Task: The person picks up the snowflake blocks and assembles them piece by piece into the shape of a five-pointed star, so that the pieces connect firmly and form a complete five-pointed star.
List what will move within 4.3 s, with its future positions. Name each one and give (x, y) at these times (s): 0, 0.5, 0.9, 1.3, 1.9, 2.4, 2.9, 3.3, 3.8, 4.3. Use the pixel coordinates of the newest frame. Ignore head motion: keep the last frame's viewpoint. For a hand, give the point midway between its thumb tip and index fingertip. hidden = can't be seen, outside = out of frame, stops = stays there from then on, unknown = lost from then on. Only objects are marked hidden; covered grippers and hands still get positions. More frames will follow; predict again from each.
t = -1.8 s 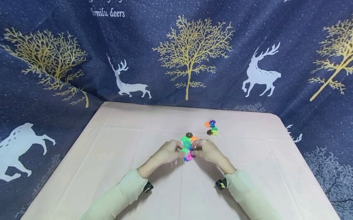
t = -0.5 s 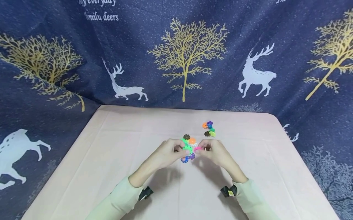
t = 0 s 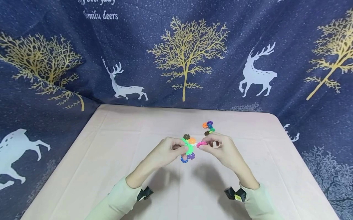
light green snowflake block: (189, 149) (191, 151) (192, 153) (189, 151) (186, 149) (185, 145) (183, 144) (183, 145) (186, 146) (187, 146)
pink snowflake block: (201, 144) (200, 148) (199, 149) (197, 148) (193, 145) (187, 137) (185, 135) (185, 137) (188, 138) (190, 137)
purple snowflake block: (191, 156) (191, 156) (191, 156) (191, 156) (191, 156) (191, 156) (189, 155) (190, 154) (195, 149) (199, 144)
left hand: (187, 152) (190, 155) (191, 156) (189, 154) (185, 151) (185, 147) (181, 145) (182, 146) (184, 147) (185, 148)
right hand: (199, 147) (198, 153) (199, 155) (196, 152) (194, 147) (191, 152) (190, 157) (191, 157) (195, 153) (199, 148)

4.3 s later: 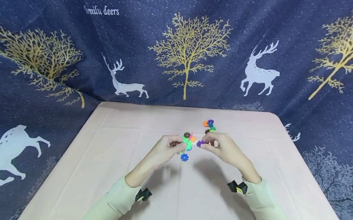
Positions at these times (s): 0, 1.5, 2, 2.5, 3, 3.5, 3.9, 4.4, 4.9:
light green snowflake block: (188, 145) (194, 147) (196, 145) (205, 132) (215, 129) (221, 129) (219, 132) stops
pink snowflake block: (191, 136) (198, 139) (199, 137) (211, 127) (221, 125) (227, 128) (226, 130) stops
purple snowflake block: (201, 144) (203, 143) (203, 141) (213, 130) (221, 128) (228, 130) (226, 132) stops
left hand: (186, 147) (193, 148) (193, 147) (191, 146) (183, 145) (179, 147) (179, 151) stops
right hand: (200, 147) (199, 147) (202, 144) (212, 133) (220, 128) (227, 131) (225, 134) (225, 135) (215, 127)

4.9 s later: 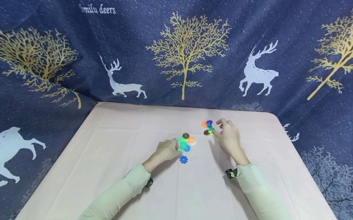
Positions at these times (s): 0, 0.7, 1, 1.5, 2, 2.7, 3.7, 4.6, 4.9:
light green snowflake block: (181, 149) (183, 154) (187, 157) (188, 155) (187, 147) (187, 147) (191, 150) (186, 149) (186, 151)
dark green snowflake block: (184, 145) (184, 145) (184, 145) (187, 144) (193, 140) (193, 142) (196, 144) (189, 141) (189, 144)
left hand: (179, 153) (182, 153) (186, 158) (186, 158) (186, 149) (186, 149) (190, 152) (185, 150) (185, 152)
right hand: (214, 128) (185, 142) (183, 147) (187, 145) (192, 142) (192, 143) (197, 147) (191, 137) (190, 136)

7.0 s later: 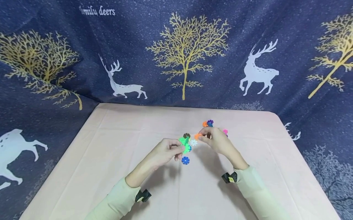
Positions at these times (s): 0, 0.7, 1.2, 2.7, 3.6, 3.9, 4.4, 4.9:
light green snowflake block: (186, 149) (188, 148) (188, 149) (189, 149) (192, 150) (193, 150) (206, 140) (220, 133)
dark green snowflake block: (186, 141) (188, 140) (191, 141) (191, 141) (194, 141) (195, 141) (211, 133) (225, 129)
orange snowflake block: (197, 136) (197, 142) (196, 145) (195, 145) (198, 145) (199, 147) (213, 139) (227, 132)
left hand: (185, 151) (185, 151) (186, 153) (188, 152) (191, 152) (191, 151) (189, 146) (182, 144)
right hand: (198, 138) (196, 144) (195, 146) (194, 148) (197, 147) (201, 148) (214, 140) (228, 133)

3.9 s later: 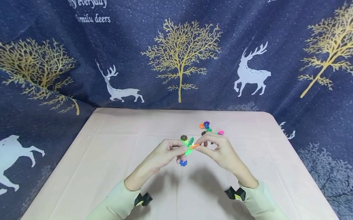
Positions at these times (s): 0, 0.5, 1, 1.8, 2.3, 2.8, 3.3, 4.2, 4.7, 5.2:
light green snowflake block: (189, 150) (201, 140) (215, 134) (226, 137) (227, 141) stops
dark green snowflake block: (191, 142) (206, 134) (220, 129) (231, 135) (233, 139) stops
orange snowflake block: (194, 147) (208, 139) (221, 132) (232, 138) (233, 143) hidden hidden (232, 143) stops
light green snowflake block: hidden hidden (181, 143) (181, 143) (181, 143) (181, 144) (179, 148) (181, 160) (180, 158) (179, 158)
left hand: (187, 151) (185, 147) (178, 146) (175, 146) (180, 145) (180, 147) (177, 153) (180, 165) (179, 164) (178, 162)
right hand: (196, 148) (209, 140) (223, 133) (234, 139) (235, 145) (233, 139) (217, 135) (191, 142) (192, 145) (194, 145)

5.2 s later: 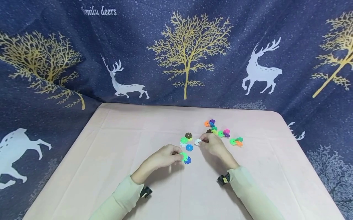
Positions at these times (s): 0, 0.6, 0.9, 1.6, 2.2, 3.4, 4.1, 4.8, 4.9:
light green snowflake block: (184, 156) (185, 153) (185, 150) (188, 148) (190, 148) (182, 148) stops
white snowflake block: (198, 142) (197, 140) (196, 140) (194, 141) (195, 141) (186, 140) (182, 137) stops
left hand: (182, 160) (183, 157) (183, 153) (188, 150) (190, 149) (181, 148) stops
right hand: (199, 144) (198, 142) (197, 142) (194, 143) (194, 143) (190, 141) (185, 158) (188, 161) (188, 161)

